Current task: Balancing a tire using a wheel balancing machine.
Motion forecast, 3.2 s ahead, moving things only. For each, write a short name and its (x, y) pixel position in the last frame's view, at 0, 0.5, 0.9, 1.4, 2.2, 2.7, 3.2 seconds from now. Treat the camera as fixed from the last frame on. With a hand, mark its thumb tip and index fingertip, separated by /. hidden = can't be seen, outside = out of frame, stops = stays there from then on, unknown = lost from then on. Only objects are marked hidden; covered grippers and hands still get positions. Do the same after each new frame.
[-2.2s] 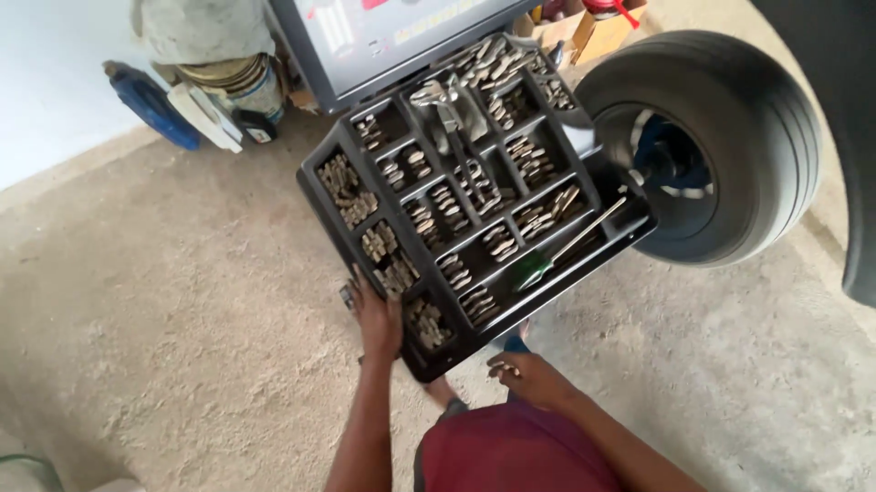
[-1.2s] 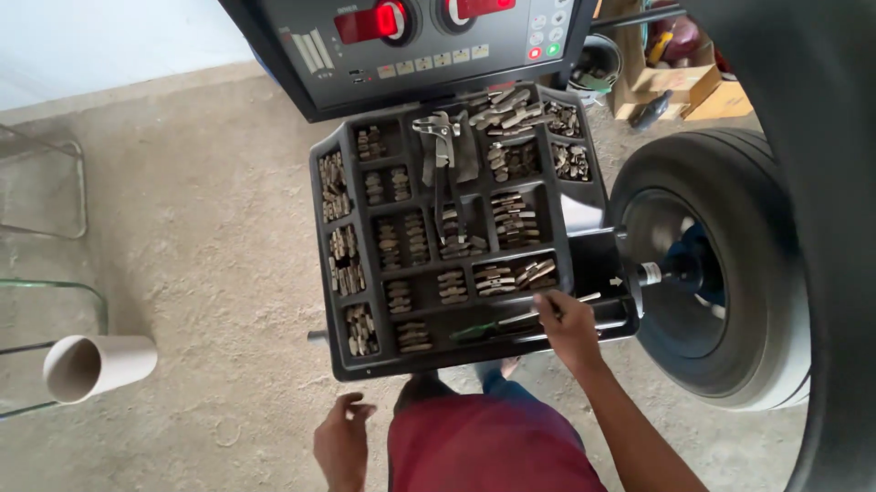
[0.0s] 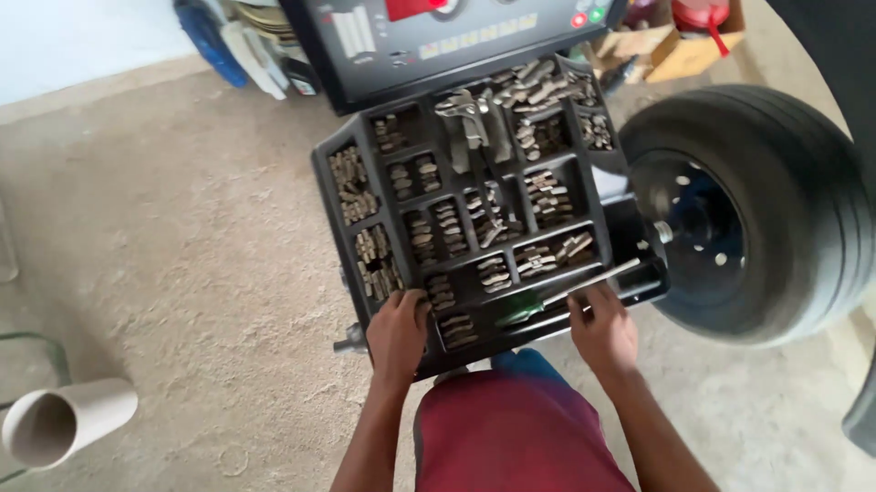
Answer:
black tire on steel rim: (739, 215) (739, 215) (739, 215) (753, 209) (772, 201) (778, 183) (818, 166)
black plastic wheel guard hood: (842, 75) (842, 75) (842, 75) outside outside hidden hidden
left hand: (423, 302)/(420, 294) (484, 222)/(476, 214) (479, 211)/(479, 197) (668, 331)/(658, 323) (670, 270)/(653, 260) (669, 251)/(653, 244) (686, 216)/(675, 210)
right hand: (570, 300)/(575, 295) (655, 383)/(656, 377) (774, 441)/(771, 433) outside outside unknown

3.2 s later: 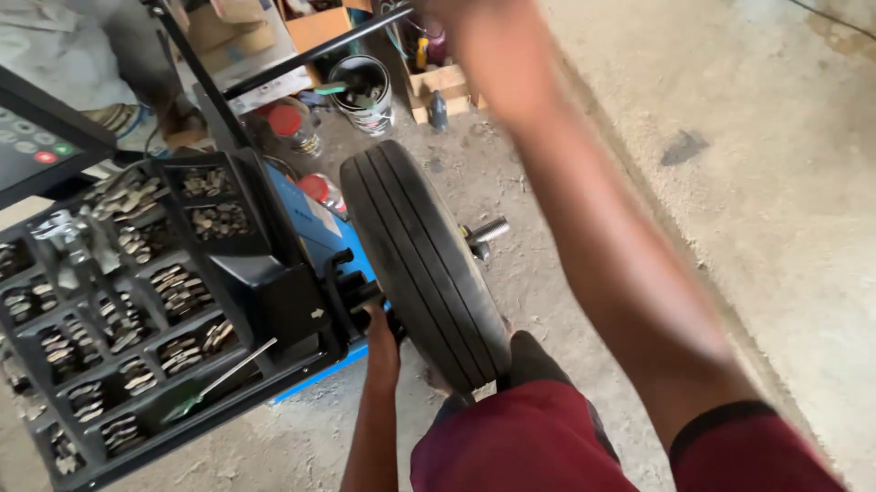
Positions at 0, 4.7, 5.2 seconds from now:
quick-release wing nut with black handles: (474, 241) (460, 276) (459, 266)

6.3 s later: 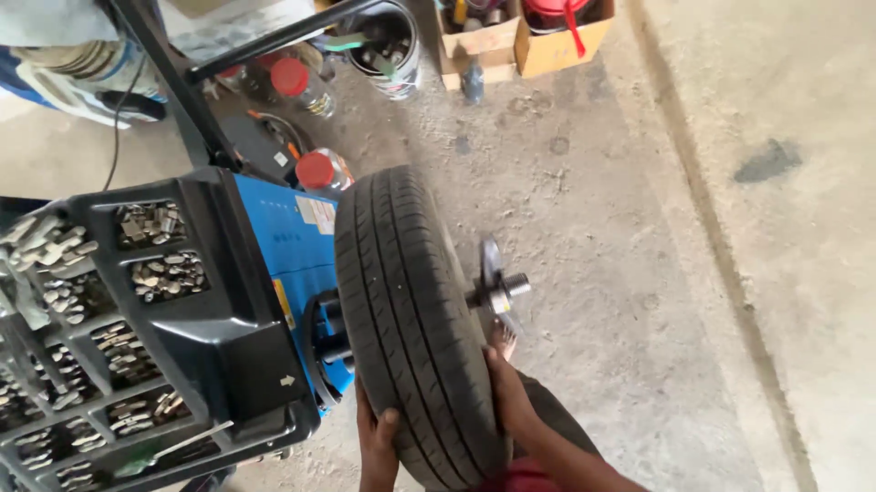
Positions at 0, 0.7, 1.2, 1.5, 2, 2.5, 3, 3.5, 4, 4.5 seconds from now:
quick-release wing nut with black handles: (494, 291) (494, 291) (504, 306) (541, 291) (559, 295) (585, 302) (113, 304) (107, 302) (46, 321) (46, 321)
metal centering cone: hidden (478, 310) (478, 310) (478, 310) (464, 363) (450, 419) outside outside (152, 424) (130, 428)
left hand: (392, 411)/(364, 368) (376, 408)/(360, 369) (325, 417)/(323, 368) (430, 374)/(409, 331) (537, 329)/(541, 325) (471, 442)/(440, 389) outside outside (173, 433)/(123, 420) (170, 448)/(93, 441)
right hand: (498, 351)/(482, 338) (478, 345)/(454, 355) (493, 337)/(506, 314) (537, 319)/(559, 328) unknown

